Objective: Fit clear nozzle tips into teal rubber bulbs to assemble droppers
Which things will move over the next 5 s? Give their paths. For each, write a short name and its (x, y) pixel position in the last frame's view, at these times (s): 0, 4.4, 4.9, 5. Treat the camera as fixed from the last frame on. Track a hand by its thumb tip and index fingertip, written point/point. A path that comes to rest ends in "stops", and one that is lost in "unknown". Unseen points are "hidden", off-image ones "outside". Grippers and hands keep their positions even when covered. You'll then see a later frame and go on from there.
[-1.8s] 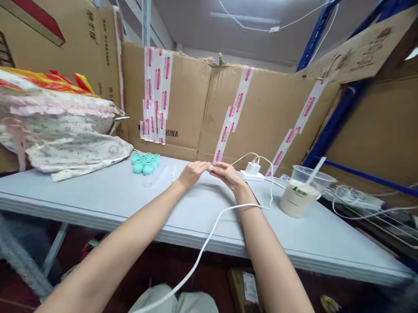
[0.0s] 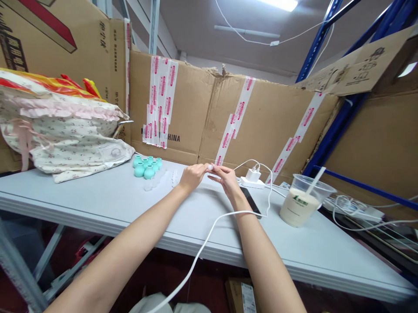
left hand: (207, 169)/(208, 168) (138, 161)/(142, 161) (152, 187)/(152, 177) (150, 187)/(152, 178)

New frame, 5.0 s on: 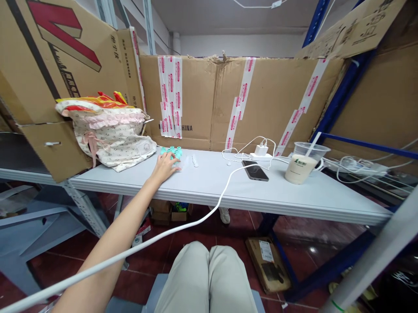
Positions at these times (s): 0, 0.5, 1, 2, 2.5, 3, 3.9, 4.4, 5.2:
clear nozzle tip: hidden hidden (166, 137) (179, 140) (211, 139) (223, 155) (222, 153) stops
thin clear tube: hidden hidden hidden hidden (220, 139) (225, 151) (225, 151) hidden hidden
left hand: (180, 168)/(180, 162) (178, 166)/(179, 163) (167, 137)/(165, 135) (180, 141)/(179, 137) (211, 141)/(211, 137) (227, 159)/(226, 155) (225, 154)/(225, 152) (225, 152)/(225, 152) (222, 151)/(221, 150)

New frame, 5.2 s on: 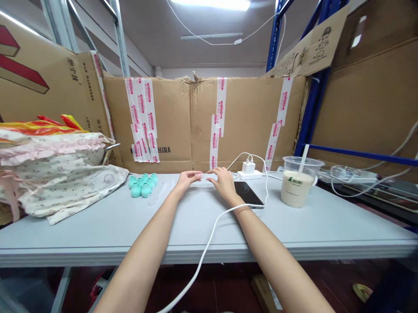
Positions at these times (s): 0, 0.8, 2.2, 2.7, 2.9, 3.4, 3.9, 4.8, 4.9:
clear nozzle tip: (202, 176) (202, 175) (201, 173) (205, 177) (206, 177) (206, 177) (206, 181) (210, 185) (208, 181)
left hand: (202, 175)/(203, 173) (205, 177)/(201, 169) (204, 173)/(203, 169) (210, 180)/(208, 174) (211, 182)/(207, 173) (210, 176)/(208, 176) (209, 180)/(210, 181) (211, 186)/(212, 185) (211, 183)/(212, 182)
right hand: (208, 178)/(208, 175) (210, 176)/(210, 175) (206, 177)/(208, 176) (210, 174)/(210, 175) (211, 174)/(210, 174) (211, 174)/(211, 174) (208, 178)/(212, 180) (211, 186)/(215, 187) (210, 182)/(213, 183)

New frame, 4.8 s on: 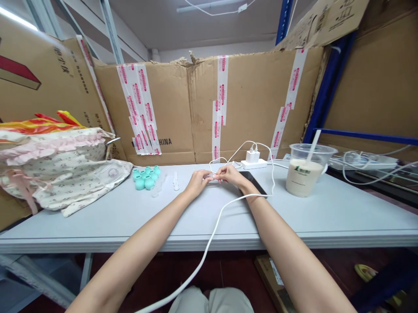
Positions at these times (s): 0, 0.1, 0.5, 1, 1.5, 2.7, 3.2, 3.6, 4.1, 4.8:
clear nozzle tip: (212, 177) (210, 172) (211, 169) (210, 170) (217, 166) (220, 164) (211, 170) (212, 168) (211, 174) (213, 171)
teal rubber bulb: hidden hidden hidden hidden hidden (192, 153) (204, 173) (204, 170) (206, 174) (207, 173)
left hand: (213, 177)/(214, 176) (212, 175)/(213, 174) (212, 168)/(213, 172) (211, 174)/(216, 168) (146, 156)/(141, 148) (193, 153)/(193, 153) (211, 175)/(210, 173) (210, 171)/(210, 169) (211, 176)/(208, 173) (213, 176)/(213, 166)
right hand: (212, 177)/(216, 178) (211, 174)/(215, 175) (212, 165)/(212, 166) (210, 167)/(210, 169) (216, 166)/(217, 163) (216, 163)/(216, 162) (213, 167)/(212, 165) (214, 166)/(213, 165) (212, 174)/(210, 172) (211, 173)/(210, 169)

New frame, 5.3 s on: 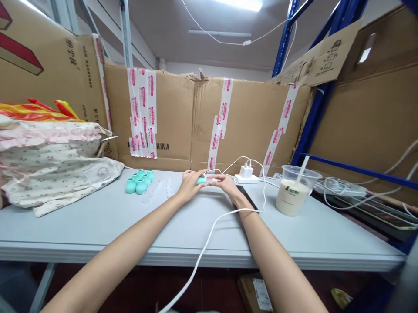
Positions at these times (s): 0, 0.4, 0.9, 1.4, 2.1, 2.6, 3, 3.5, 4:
clear nozzle tip: (209, 180) (211, 178) (202, 174) (201, 178) (200, 179) (199, 178) (209, 166) (214, 166) (208, 167)
teal rubber bulb: (202, 181) (203, 179) (203, 191) (198, 190) (197, 189) (197, 189) (206, 179) (210, 179) (205, 179)
left hand: (207, 184)/(210, 171) (208, 182)/(206, 166) (204, 178)/(201, 165) (204, 171)/(204, 169) (203, 173)/(204, 177) (202, 173)/(204, 179) (200, 168)/(206, 170) (205, 176)/(208, 175) (190, 164)/(193, 165)
right hand: (208, 183)/(207, 178) (209, 178)/(209, 171) (203, 178)/(203, 171) (199, 189)/(198, 185) (195, 194)/(197, 193) (196, 193)/(196, 190) (204, 177)/(202, 176) (206, 177)/(205, 176) (202, 181)/(203, 178)

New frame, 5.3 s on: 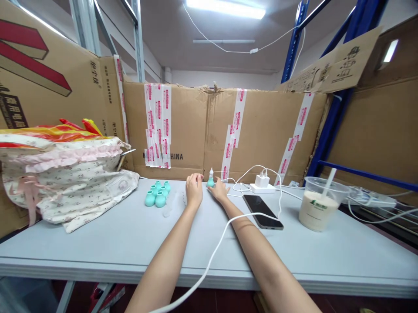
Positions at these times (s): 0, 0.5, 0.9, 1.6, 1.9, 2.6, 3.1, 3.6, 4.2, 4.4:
clear nozzle tip: hidden hidden hidden (188, 191) (198, 188) (156, 174) (155, 174) (183, 181) (215, 191) (214, 190)
thin clear tube: hidden hidden hidden hidden hidden hidden hidden (190, 181) (220, 189) (219, 190)
left hand: (199, 175)/(204, 178) (198, 175)/(203, 176) (136, 178)/(137, 175) (185, 196)/(183, 185) (198, 189)/(200, 184) (161, 175)/(158, 174) (158, 174)/(156, 174) (184, 183)/(184, 179) (219, 192)/(219, 192) (217, 193)/(216, 192)
right hand: (209, 187)/(215, 178) (213, 193)/(207, 197) (201, 192)/(198, 190) (194, 190)/(191, 188) (198, 190)/(195, 185) (180, 193)/(178, 194) (179, 193)/(175, 194) (193, 176)/(194, 177) (222, 187)/(221, 188) (220, 189)/(220, 191)

